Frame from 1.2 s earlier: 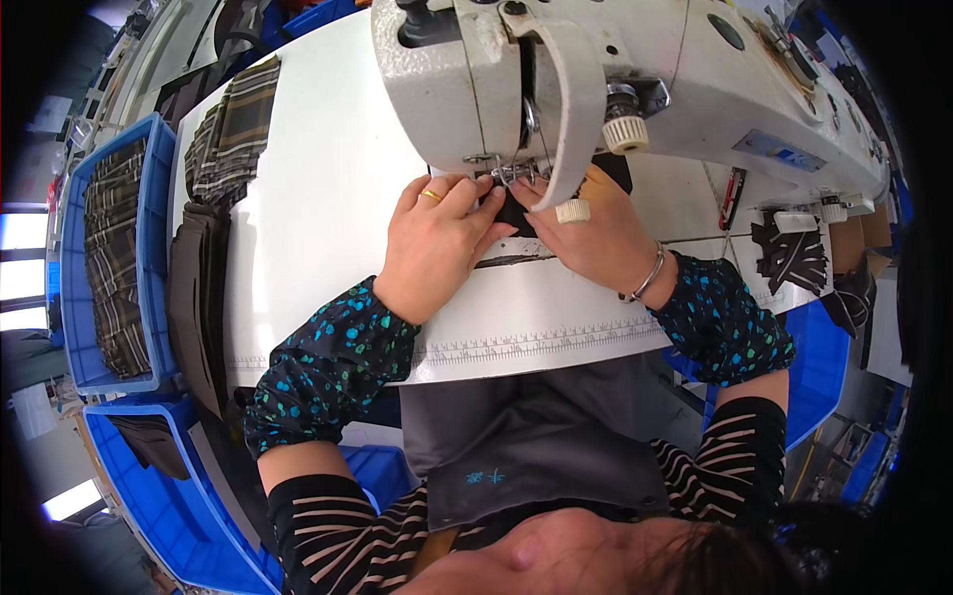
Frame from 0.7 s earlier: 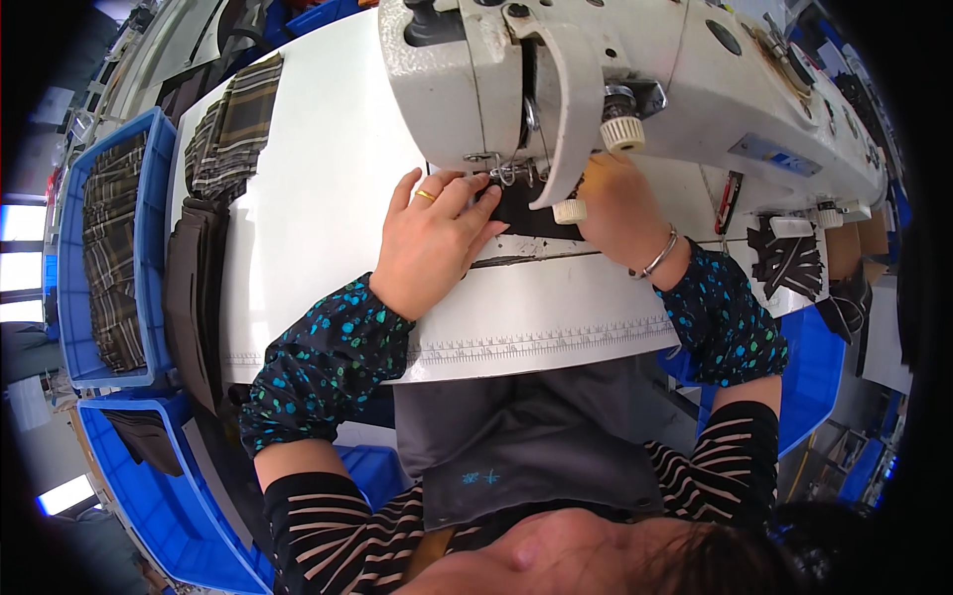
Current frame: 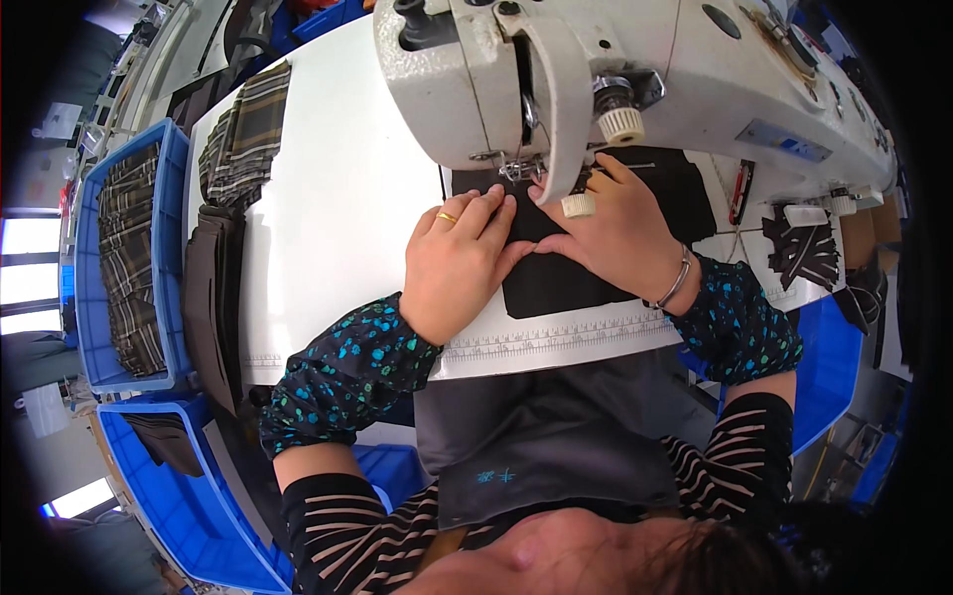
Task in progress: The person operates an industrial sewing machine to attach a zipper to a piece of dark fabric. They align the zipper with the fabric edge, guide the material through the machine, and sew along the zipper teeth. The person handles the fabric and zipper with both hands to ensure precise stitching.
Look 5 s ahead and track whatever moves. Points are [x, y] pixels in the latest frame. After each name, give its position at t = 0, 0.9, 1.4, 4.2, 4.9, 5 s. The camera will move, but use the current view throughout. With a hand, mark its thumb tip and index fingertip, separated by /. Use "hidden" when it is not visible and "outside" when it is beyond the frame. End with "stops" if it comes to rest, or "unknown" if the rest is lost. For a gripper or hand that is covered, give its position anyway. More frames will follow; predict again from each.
dark fabric panel with zipper: [573, 238] [569, 243] [571, 240] [593, 217] [583, 229] [582, 227]
left hand: [522, 249]/[505, 202] [516, 237]/[502, 189] [513, 238]/[497, 194] [507, 243]/[493, 187] stops
right hand: [544, 251]/[554, 211] [544, 249]/[539, 193] [537, 245]/[538, 189] [871, 192]/[869, 186] [574, 140]/[579, 130] [577, 138]/[576, 132]

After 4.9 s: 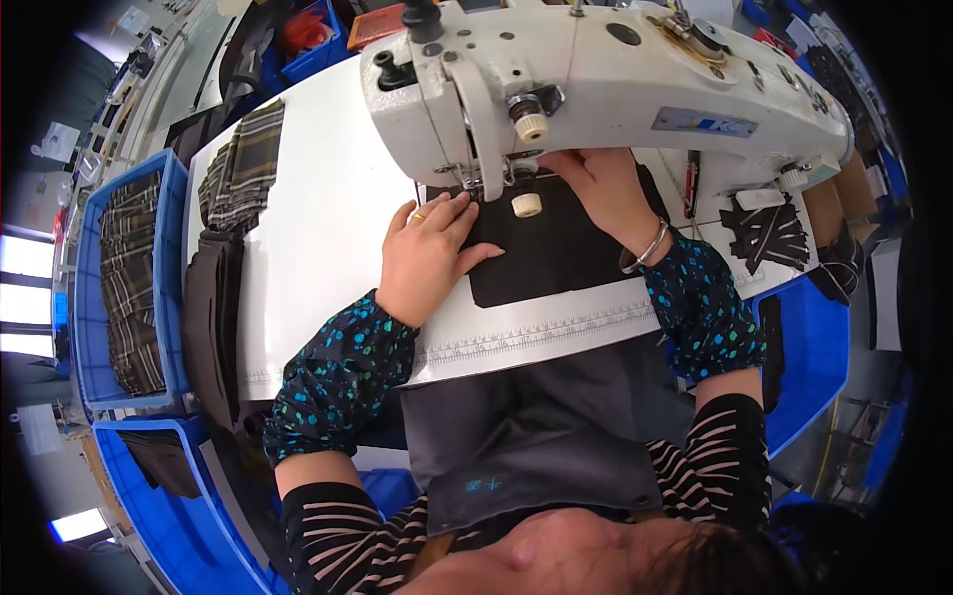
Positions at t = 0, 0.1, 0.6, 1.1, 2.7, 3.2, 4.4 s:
dark fabric panel with zipper: [548, 238] [547, 237] [543, 236] [543, 233] [540, 342] [544, 339] [543, 349]
red and black thread snips: [691, 183] [691, 183] [691, 183] [691, 183] [691, 183] [701, 175] [548, 224]
left hand: [494, 249]/[471, 205] [494, 250]/[471, 205] [494, 251]/[471, 208] [493, 252]/[472, 208] [482, 396]/[472, 347] [495, 337]/[453, 290] [478, 333]/[471, 327]
right hand: [531, 159]/[537, 151] [534, 157]/[534, 153] [534, 154]/[534, 149] [553, 196]/[570, 195] unknown

